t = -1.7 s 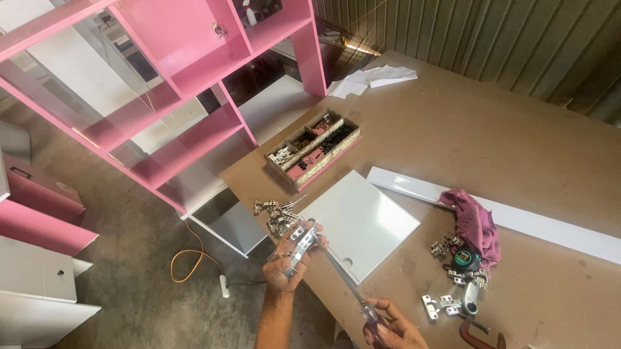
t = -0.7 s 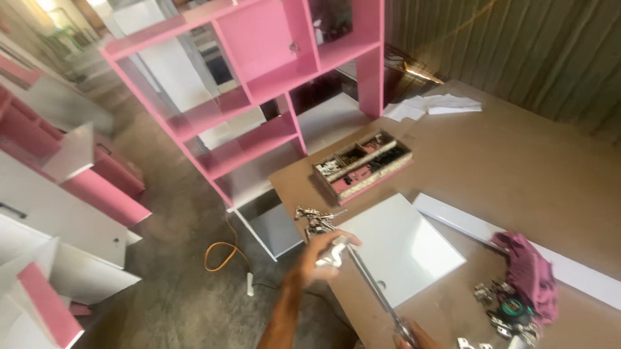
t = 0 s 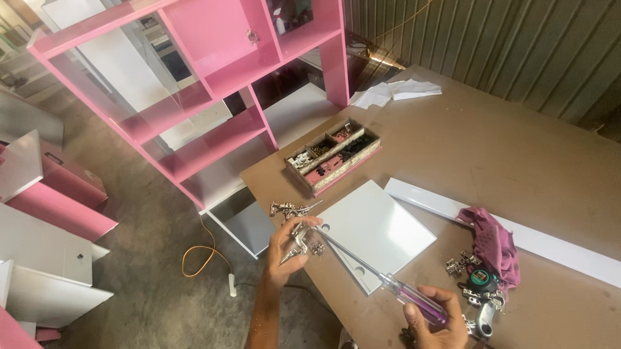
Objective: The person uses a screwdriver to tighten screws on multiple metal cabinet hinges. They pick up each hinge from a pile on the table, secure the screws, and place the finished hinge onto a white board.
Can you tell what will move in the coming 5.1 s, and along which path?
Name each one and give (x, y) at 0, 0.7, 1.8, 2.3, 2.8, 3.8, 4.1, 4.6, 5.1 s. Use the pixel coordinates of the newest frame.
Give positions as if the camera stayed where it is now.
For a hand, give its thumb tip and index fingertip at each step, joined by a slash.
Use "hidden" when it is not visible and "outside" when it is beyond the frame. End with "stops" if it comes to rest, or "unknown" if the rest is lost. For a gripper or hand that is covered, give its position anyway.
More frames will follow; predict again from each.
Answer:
screwdriver with purple handle: (381, 276) (383, 277) (375, 275) (358, 278) (355, 287) (347, 300) (353, 291) (344, 296) (344, 295)
metal cabinet hinge: (299, 241) (298, 245) (290, 248) (289, 242) (287, 251) (296, 237) (295, 226) (295, 229) (297, 231)
left hand: (306, 261)/(317, 225) (306, 266)/(312, 239) (301, 265)/(305, 241) (294, 264)/(312, 230) (290, 270)/(313, 230) (299, 248)/(318, 220) (292, 237)/(300, 207) (294, 243)/(301, 211) (302, 242)/(310, 210)
right hand: (406, 306)/(421, 293) (418, 296)/(434, 287) (406, 307)/(418, 288) (384, 315)/(383, 286) (369, 314)/(363, 308) (357, 320)/(346, 324) (360, 314)/(358, 308) (353, 317)/(352, 305) (352, 320)/(352, 305)

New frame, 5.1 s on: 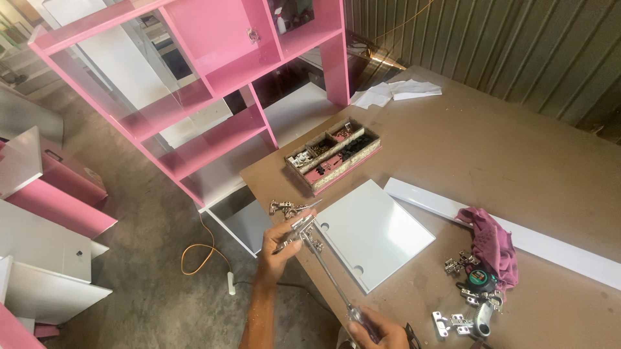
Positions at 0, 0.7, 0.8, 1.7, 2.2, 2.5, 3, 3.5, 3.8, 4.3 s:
screwdriver with purple handle: (343, 296) (351, 291) (360, 279) (359, 270) (368, 274) (363, 270) (353, 274) (364, 276) (361, 276) (354, 275)
metal cabinet hinge: (296, 231) (292, 232) (292, 234) (280, 236) (271, 239) (253, 247) (254, 243) (271, 239) stops
left hand: (300, 242)/(309, 210) (299, 242)/(306, 210) (300, 242)/(307, 211) (293, 241)/(296, 214) (287, 244)/(291, 218) (272, 252)/(276, 225) (268, 250)/(274, 223) (282, 249)/(287, 221) stops
right hand: (350, 320)/(350, 305) (388, 310)/(376, 301) (412, 297)/(390, 300) (416, 287)/(411, 274) (409, 293)/(420, 279) (413, 281)/(407, 271) (398, 291)/(392, 282) (405, 292)/(409, 287) (403, 286)/(398, 288) (398, 292)/(390, 289)

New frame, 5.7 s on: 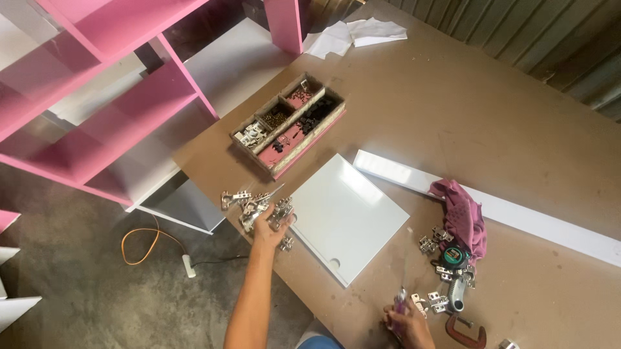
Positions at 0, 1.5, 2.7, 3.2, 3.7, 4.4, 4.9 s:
screwdriver with purple handle: (402, 289) (417, 289) (362, 340) (352, 334) (361, 334) (357, 334) (355, 334)
metal cabinet hinge: (428, 303) (425, 302) outside outside outside outside outside
left hand: (275, 206)/(277, 206) (320, 273)/(323, 272) outside/(322, 298) outside/(305, 308) outside/(315, 316) outside/(316, 302) outside/(326, 321)
right hand: (389, 314)/(394, 294) (413, 294)/(433, 287) outside/(363, 343) outside/(358, 342) outside unknown

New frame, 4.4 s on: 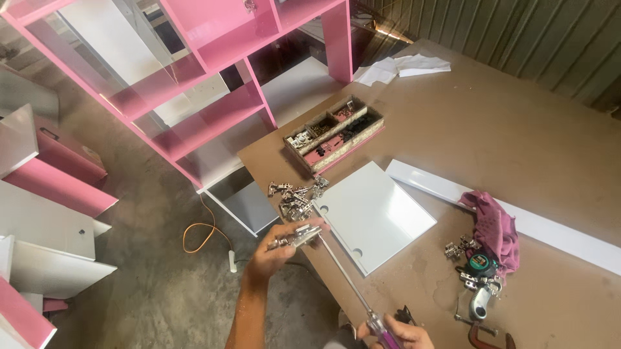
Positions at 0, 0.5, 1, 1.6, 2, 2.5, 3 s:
screwdriver with purple handle: (362, 295) (360, 293) (368, 263) (367, 261) (365, 256) (358, 271) (353, 267)
metal cabinet hinge: (296, 238) (294, 241) (283, 234) (278, 237) (271, 236) (264, 233) (263, 231)
left hand: (292, 250)/(320, 221) (300, 258)/(326, 236) (294, 248)/(309, 216) (286, 252)/(295, 223) (283, 252)/(291, 225) (270, 249)/(277, 217) (270, 248)/(276, 216)

